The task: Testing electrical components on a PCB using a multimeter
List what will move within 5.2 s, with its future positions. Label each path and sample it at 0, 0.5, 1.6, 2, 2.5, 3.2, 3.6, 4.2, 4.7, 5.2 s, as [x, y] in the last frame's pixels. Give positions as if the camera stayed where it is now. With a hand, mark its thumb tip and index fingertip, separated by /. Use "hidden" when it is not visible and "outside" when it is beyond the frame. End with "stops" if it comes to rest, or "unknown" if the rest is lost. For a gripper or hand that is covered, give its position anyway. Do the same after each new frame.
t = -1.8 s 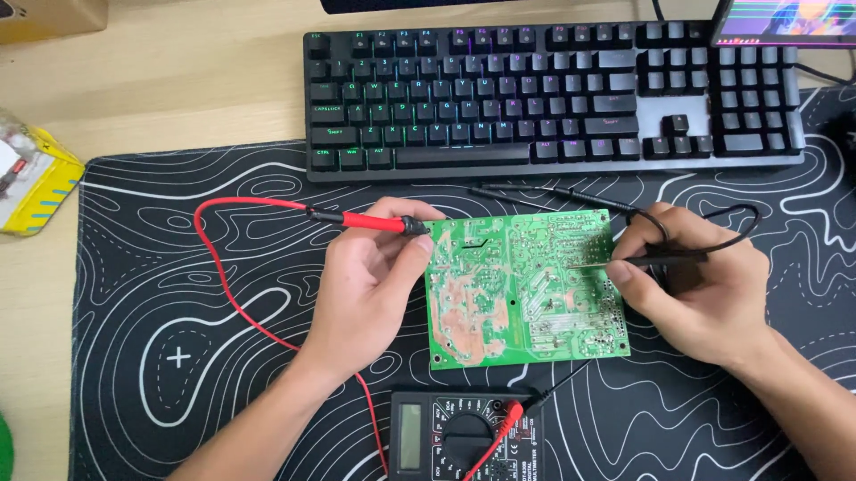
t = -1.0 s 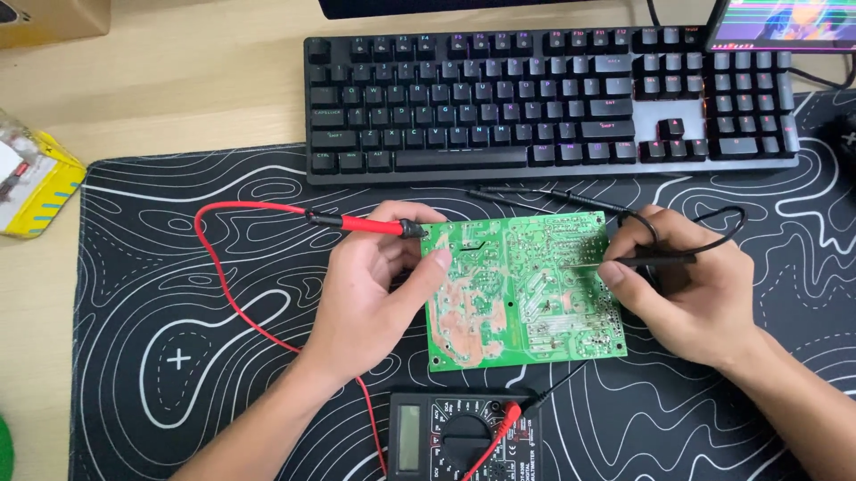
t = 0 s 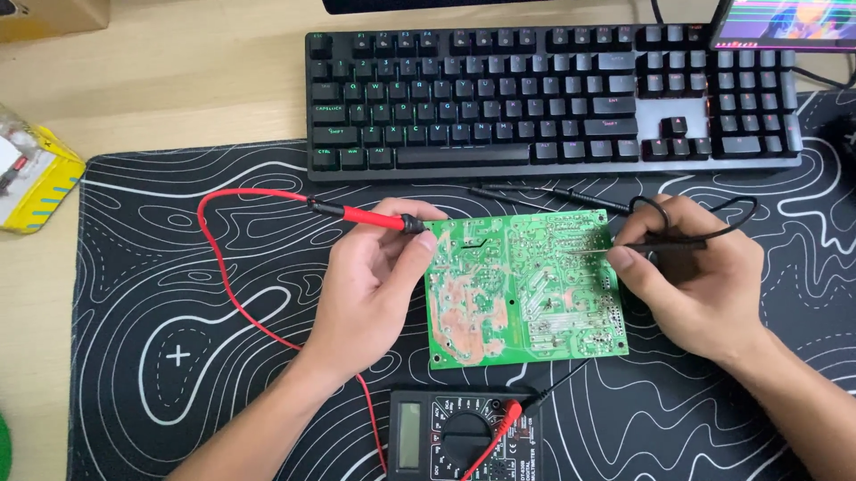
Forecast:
black multimeter probe: [659, 246] [670, 240] [667, 234] [665, 232] [665, 232] [666, 232] [671, 230] [681, 219] stops
left hand: [428, 237]/[444, 227] [424, 224]/[446, 229] [419, 226]/[449, 235] [412, 220]/[450, 233] [412, 220]/[449, 235] [421, 230]/[453, 235] [411, 220]/[452, 233] stops
right hand: [615, 247]/[625, 247] [627, 238]/[632, 243] [624, 233]/[632, 239] [623, 232]/[629, 236] [622, 231]/[630, 233] [625, 231]/[632, 234] [629, 229]/[636, 233] [635, 212]/[645, 220] stops

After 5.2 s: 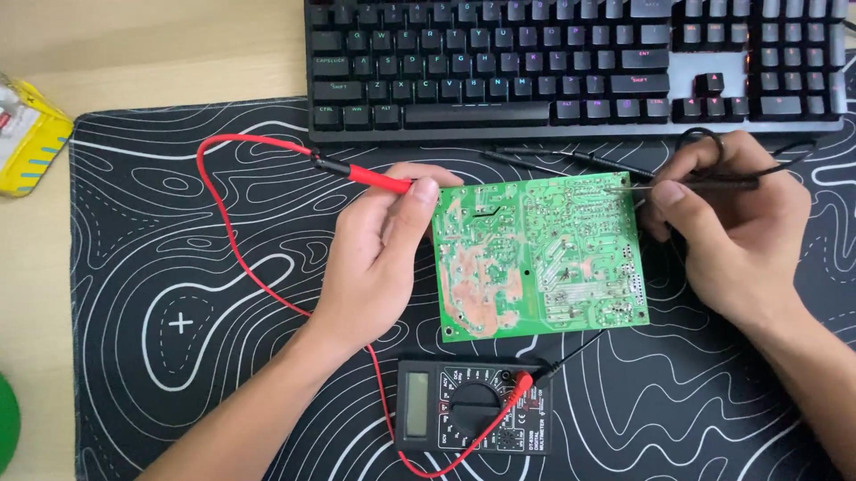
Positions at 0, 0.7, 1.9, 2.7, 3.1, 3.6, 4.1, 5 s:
red multimeter probe: [379, 180] [383, 186] [378, 175] [392, 174] [382, 161] stops
black multimeter probe: [709, 186] [701, 187] [700, 191] [696, 191] [686, 194] [688, 191] [691, 192] [695, 201]
left hand: [424, 184]/[464, 199] [431, 189]/[465, 198] [426, 184]/[447, 184] [434, 186]/[462, 184] [430, 182]/[460, 180] [428, 180]/[456, 176] [430, 183]/[432, 185] [430, 182]/[438, 191]
right hand: [660, 180]/[674, 187] [652, 183]/[666, 189] [654, 183]/[666, 194] [649, 185]/[659, 191] [643, 191]/[648, 193] [645, 188]/[651, 187] [647, 186]/[658, 192] [652, 192]/[659, 197]

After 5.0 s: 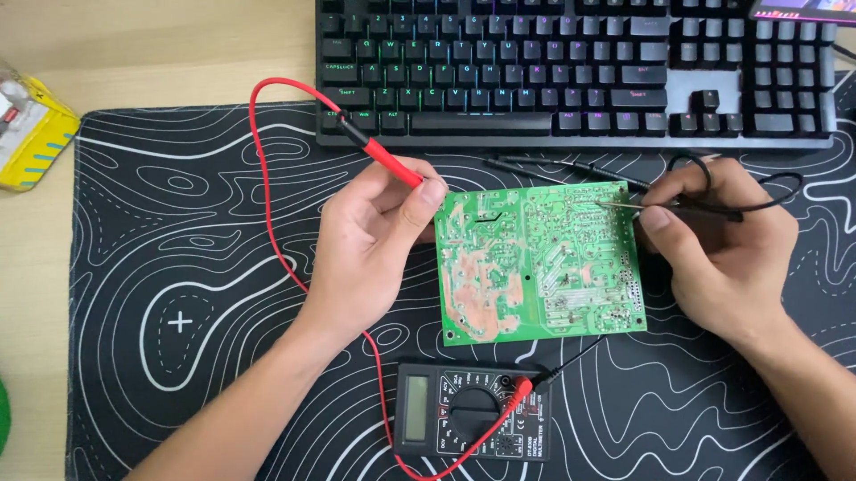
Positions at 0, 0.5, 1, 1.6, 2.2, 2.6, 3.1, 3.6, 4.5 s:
red multimeter probe: [392, 163] [392, 163] [393, 165] [393, 173] [397, 176] stops
black multimeter probe: [693, 212] [686, 215] [682, 214] [686, 218] [681, 227] [681, 221] [680, 223] [683, 226] [676, 228]
right hand: [651, 204]/[658, 208] [644, 208]/[637, 189] [641, 207]/[628, 189] [642, 209]/[637, 206] [628, 218]/[641, 213] [628, 214]/[635, 212] [626, 214]/[633, 212] [631, 215]/[635, 221] [624, 219]/[630, 220]

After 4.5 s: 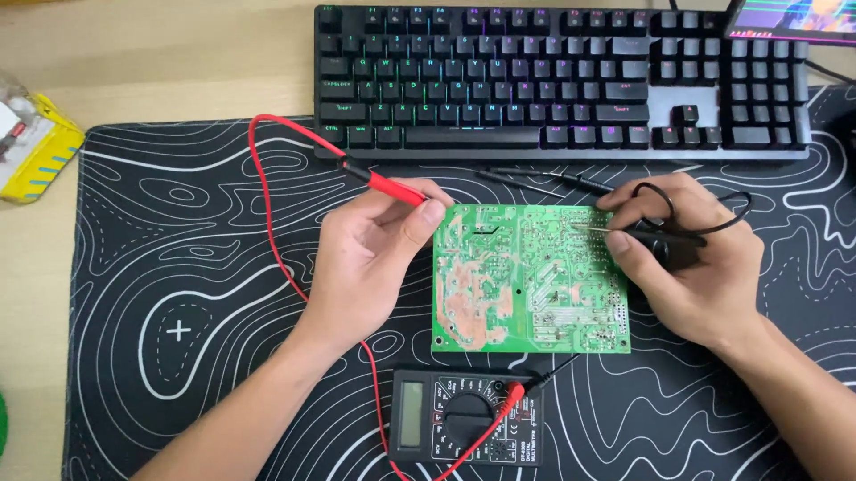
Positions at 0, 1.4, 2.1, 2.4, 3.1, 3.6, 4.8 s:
left hand: [436, 209]/[450, 207] [436, 206]/[452, 207] [433, 203]/[450, 198] [432, 203]/[448, 199] [430, 200]/[449, 181] [439, 211]/[451, 177] [431, 200]/[453, 192]
right hand: [611, 229]/[617, 229] [631, 223]/[613, 223] [629, 222]/[612, 223] [628, 221]/[612, 222] [626, 225]/[613, 221] [625, 224]/[614, 222] [638, 219]/[623, 218]

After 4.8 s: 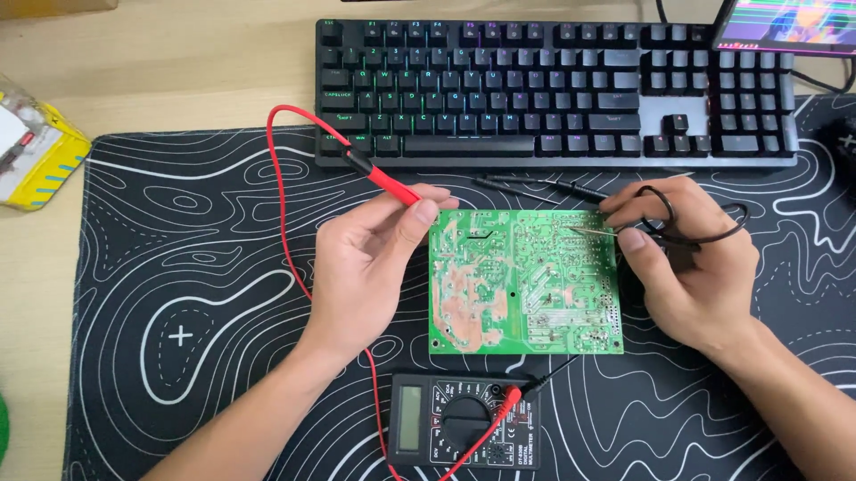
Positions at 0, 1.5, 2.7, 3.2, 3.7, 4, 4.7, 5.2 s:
black multimeter probe: [659, 239] [679, 225] [670, 228] [666, 228] [676, 228] stops
left hand: [427, 207]/[449, 200] [426, 207]/[448, 199] [431, 211]/[450, 200] [431, 210]/[453, 200] [431, 210]/[450, 200] [428, 208]/[447, 195] [432, 208]/[431, 253] [430, 206]/[424, 260]
right hand: [629, 226]/[616, 224] [648, 211]/[631, 206] [639, 217]/[619, 211] [612, 224]/[622, 224] [620, 229]/[632, 235] [625, 229]/[635, 237] stops

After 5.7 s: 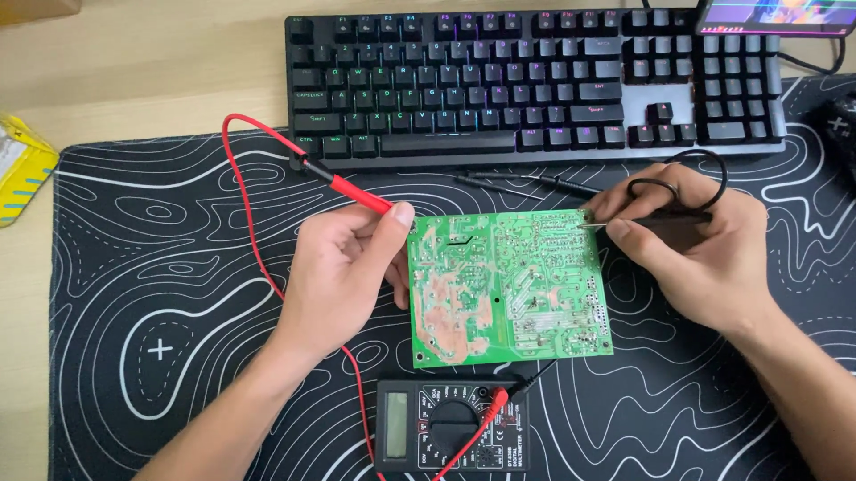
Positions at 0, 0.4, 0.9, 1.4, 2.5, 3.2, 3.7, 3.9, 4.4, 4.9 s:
black multimeter probe: [665, 219] [633, 265] [629, 316] stops
left hand: [406, 209]/[399, 262] [414, 214]/[420, 253] [418, 218]/[422, 256] [417, 216]/[421, 259] [417, 218]/[418, 259] [417, 219]/[418, 256] [417, 217]/[416, 260] [416, 217]/[418, 260] [413, 217]/[414, 255] [416, 217]/[421, 258]
right hand: [609, 221]/[624, 227] [588, 256]/[595, 260] [579, 309]/[588, 307] [578, 309]/[585, 315] [578, 306]/[592, 308] [575, 305]/[592, 310] [578, 309]/[595, 315] stops

